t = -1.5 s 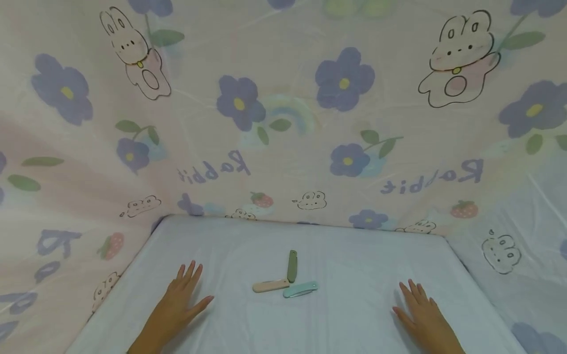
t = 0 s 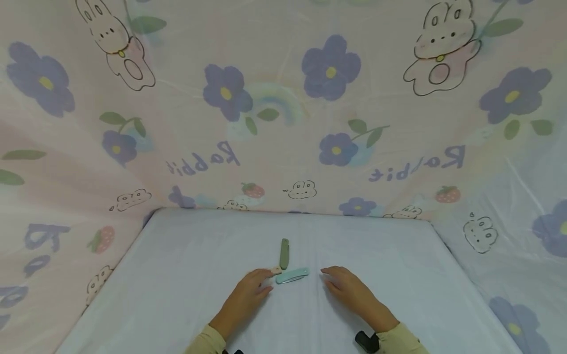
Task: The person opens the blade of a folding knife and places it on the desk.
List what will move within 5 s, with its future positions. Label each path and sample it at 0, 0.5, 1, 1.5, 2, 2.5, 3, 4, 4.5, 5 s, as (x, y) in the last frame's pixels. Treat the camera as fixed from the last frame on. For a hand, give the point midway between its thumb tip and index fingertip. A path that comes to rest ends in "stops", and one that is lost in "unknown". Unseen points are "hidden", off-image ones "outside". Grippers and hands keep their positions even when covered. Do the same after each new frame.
light blue folding knife: (292, 275) (292, 277) (292, 277) (292, 284) (292, 282) (295, 289) (294, 293) (295, 296) (296, 296) (299, 294)
left hand: (275, 285) (283, 283) (287, 284) (290, 290) (292, 285) (295, 281) stops
right hand: (326, 280) (308, 278) (304, 278) (301, 285) (296, 288) (296, 290) (296, 290) (299, 292) (301, 289) (307, 285)

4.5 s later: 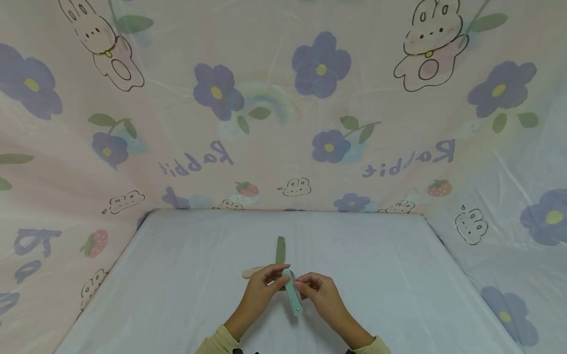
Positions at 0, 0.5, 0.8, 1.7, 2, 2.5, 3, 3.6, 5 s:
light blue folding knife: (292, 293) (295, 292) (295, 290) (294, 288) (294, 290) (294, 288) (296, 285) (297, 281) (305, 272)
left hand: (292, 274) (291, 274) (290, 274) (285, 272) (284, 273) (281, 271) (278, 270) (275, 269) (278, 264)
right hand: (297, 286) (303, 283) (307, 279) (315, 275) (315, 277) (320, 277) (325, 276) (328, 276) (336, 276)

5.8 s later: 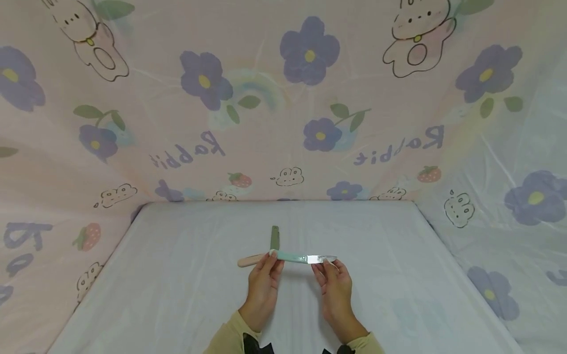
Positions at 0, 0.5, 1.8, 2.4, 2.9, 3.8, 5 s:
light blue folding knife: (299, 259) (311, 247) (318, 226) stops
left hand: (277, 255) (288, 245) (302, 225) (302, 225) (302, 223) (296, 220) (271, 236)
right hand: (329, 261) (340, 250) (340, 227) (340, 224) (340, 224) (337, 223) (291, 238)

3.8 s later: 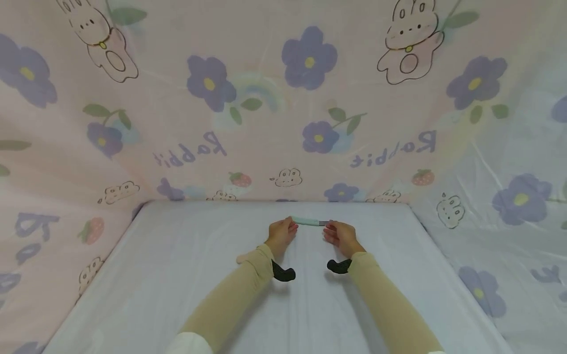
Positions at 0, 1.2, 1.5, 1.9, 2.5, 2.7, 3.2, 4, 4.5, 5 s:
olive green folding knife: (273, 237) (273, 237) (276, 239) (276, 238) (279, 235) (280, 234) (281, 236) (283, 234) (283, 233) (285, 238)
left hand: (293, 219) (270, 234) (273, 234) (274, 233) (278, 232) (280, 231) (282, 234) (284, 235) (281, 229) (278, 229)
right hand: (333, 223) (288, 236) (286, 235) (286, 234) (287, 234) (287, 233) (285, 237) (286, 236) (293, 232) (294, 236)

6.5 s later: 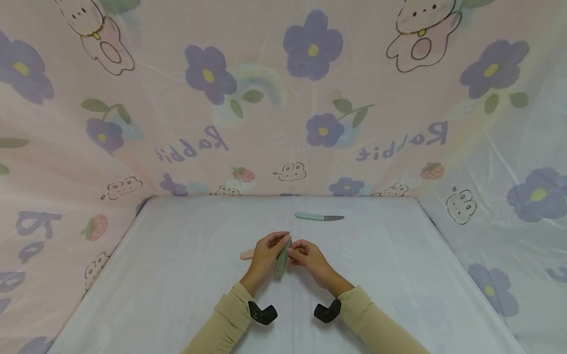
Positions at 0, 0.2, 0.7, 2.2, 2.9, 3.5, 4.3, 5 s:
olive green folding knife: (283, 258) (284, 259) (286, 259) (290, 264) (296, 260) (301, 254) (305, 245) (308, 246)
left hand: (290, 237) (290, 238) (288, 239) (285, 243) (280, 243) (278, 244) (280, 246) (284, 247)
right hand: (291, 251) (291, 253) (295, 253) (309, 253) (322, 250) (330, 247) (335, 246) (340, 247)

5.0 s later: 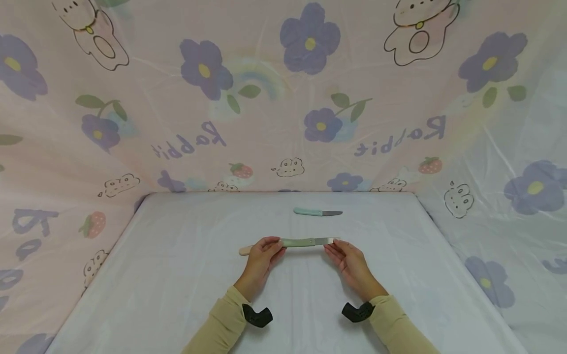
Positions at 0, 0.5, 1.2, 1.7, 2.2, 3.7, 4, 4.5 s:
olive green folding knife: (307, 242) (313, 239) (321, 231) (322, 226) stops
left hand: (283, 243) (289, 238) (298, 230) (299, 226) (298, 226) (297, 226) (297, 227) (298, 233)
right hand: (338, 242) (343, 240) (351, 234) (351, 229) (348, 226) (348, 227) stops

